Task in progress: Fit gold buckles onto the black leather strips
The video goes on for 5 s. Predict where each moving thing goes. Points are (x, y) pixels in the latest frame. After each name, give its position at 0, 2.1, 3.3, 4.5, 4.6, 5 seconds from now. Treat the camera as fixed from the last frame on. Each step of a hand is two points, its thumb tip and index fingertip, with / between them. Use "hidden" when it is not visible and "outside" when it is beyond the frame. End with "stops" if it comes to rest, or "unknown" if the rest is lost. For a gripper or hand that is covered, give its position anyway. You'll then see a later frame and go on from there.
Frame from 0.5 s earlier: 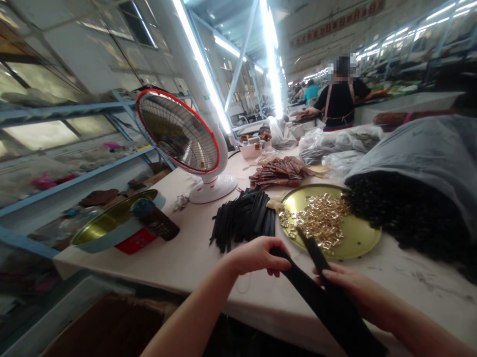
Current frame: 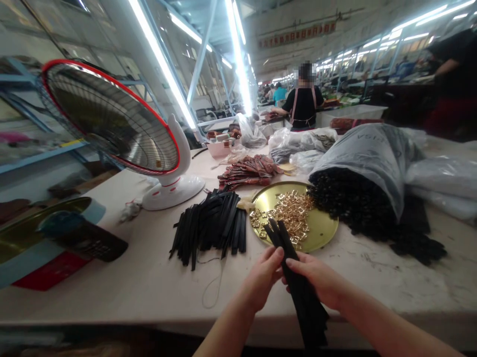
bundle of black leather strips: (300, 283) (281, 258) (296, 282) (350, 311) (342, 300) (301, 291)
right hand: (287, 262)/(282, 259) (287, 257)/(284, 270) (299, 248)/(306, 254) (324, 275)/(315, 274) (324, 273)/(316, 272) (318, 269)/(312, 265)

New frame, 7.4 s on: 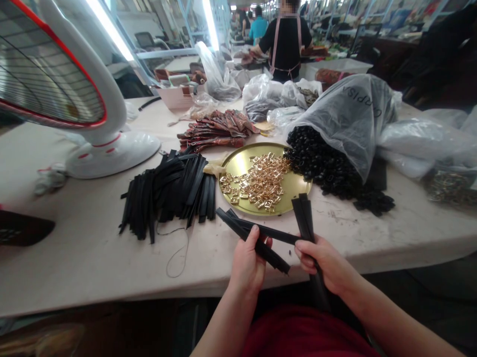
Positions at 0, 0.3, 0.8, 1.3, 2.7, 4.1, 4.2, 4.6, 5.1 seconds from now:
bundle of black leather strips: (312, 253) (318, 233) (309, 226) (308, 248) (299, 254) (289, 256) (288, 254) (288, 251) (291, 270)
left hand: (255, 228)/(253, 230) (243, 228)/(239, 230) (268, 237)/(277, 237) (280, 246)/(287, 242) (270, 238)/(280, 236) (275, 238)/(273, 247) (275, 238)/(272, 247) (276, 238)/(275, 244) (283, 236)/(293, 241)
right hand: (294, 246)/(297, 244) (306, 222)/(314, 229) (301, 217)/(299, 218) (293, 237)/(293, 237) (288, 240)/(287, 248) (282, 246)/(278, 241) (282, 245)/(277, 240) (283, 242)/(278, 239) (285, 247)/(275, 248)

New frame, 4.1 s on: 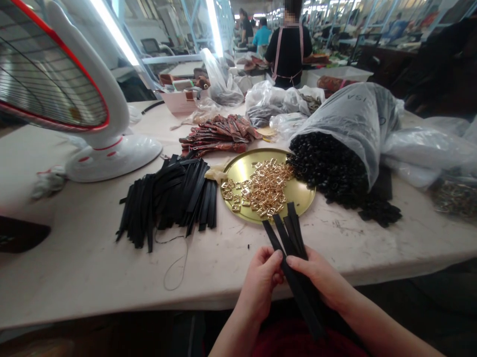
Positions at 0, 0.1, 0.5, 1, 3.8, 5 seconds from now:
bundle of black leather strips: (297, 273) (296, 272) (296, 268) (295, 282) (198, 245) (198, 245)
left hand: (279, 250)/(277, 260) (279, 250)/(276, 259) (281, 251)/(280, 256) (288, 249)/(299, 254) (292, 234)/(289, 239) (298, 245)/(296, 244)
right hand: (287, 259)/(282, 253) (287, 258)/(282, 252) (289, 254)/(282, 251) (290, 261)/(280, 261) (344, 215)/(337, 208) (304, 236)/(302, 230)

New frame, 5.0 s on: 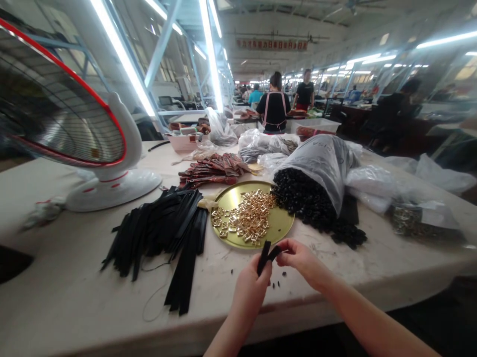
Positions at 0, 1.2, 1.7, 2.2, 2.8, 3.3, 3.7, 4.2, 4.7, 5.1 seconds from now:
pair of black leather strips: (264, 262) (261, 257) (257, 258) (238, 267) (248, 273) (248, 276) (250, 274) (259, 269) (260, 273) (261, 274)
gold buckle: hidden hidden hidden (260, 230) (260, 259) (267, 275) (275, 246) (275, 250) (275, 254) (276, 257)
right hand: (277, 254)/(277, 251) (272, 257)/(271, 253) (262, 261)/(263, 266) (261, 232)/(260, 237) (260, 260)/(263, 258) (269, 281)/(269, 275) (275, 251)/(274, 245) (275, 249)/(273, 248) (278, 251)/(274, 249) (281, 254)/(276, 252)

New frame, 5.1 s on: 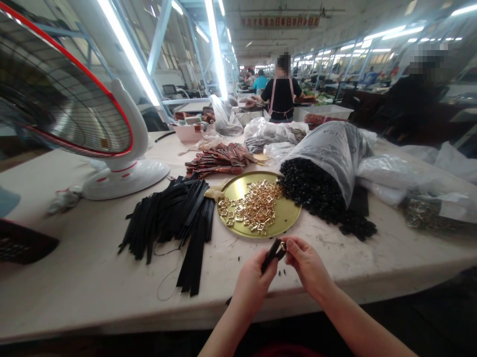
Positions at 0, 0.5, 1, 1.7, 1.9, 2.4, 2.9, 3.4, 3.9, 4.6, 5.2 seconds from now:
gold buckle: (282, 247) (278, 249) (276, 252) (277, 255) (278, 258) (277, 256) (279, 257) (280, 256) (277, 252) (275, 252) hidden
left hand: (276, 262)/(279, 262) (267, 259)/(271, 257) (275, 256)/(278, 258) (282, 260)/(280, 261) (279, 258)/(278, 262) (276, 253)/(278, 259) (278, 252)/(278, 262) (283, 260)/(281, 263) (281, 253)/(278, 260) (282, 252)/(276, 252) (283, 248)/(279, 250)
right hand: (287, 243)/(282, 242) (282, 244)/(277, 250) (278, 246)/(282, 249) (277, 252)/(280, 254) (280, 250)/(279, 256) (275, 250)/(277, 254) (281, 248)/(282, 256) (284, 253)/(286, 258) (281, 248)/(284, 255) (286, 256)/(284, 263) (321, 212)/(321, 212)

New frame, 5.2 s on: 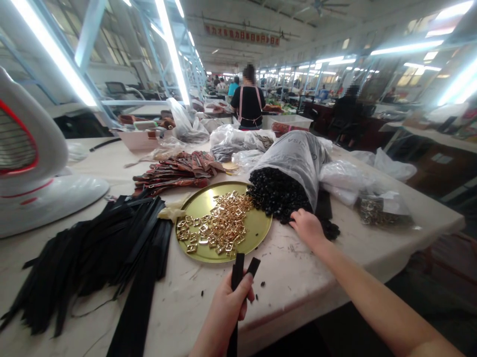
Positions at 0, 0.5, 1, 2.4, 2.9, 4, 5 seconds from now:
pair of black leather strips: (238, 285) (245, 268) (242, 281) (240, 293) (242, 295) (243, 307) (249, 298)
gold buckle: hidden hidden hidden (255, 281) (263, 275) (258, 302) (266, 294)
small black leather loop: (292, 218) (286, 221) (263, 257) hidden hidden hidden hidden
left hand: (253, 275)/(250, 276) (258, 258)/(256, 260) (256, 274)/(255, 277) (252, 288)/(251, 289) (252, 303)/(256, 299) (256, 314)/(260, 308) (258, 308)/(259, 305)
right hand: (292, 222)/(292, 221) (283, 223)/(286, 225) (263, 258)/(266, 260) (254, 290)/(259, 290) (256, 280)/(269, 280) (259, 307)/(257, 309) (268, 298)/(267, 296)

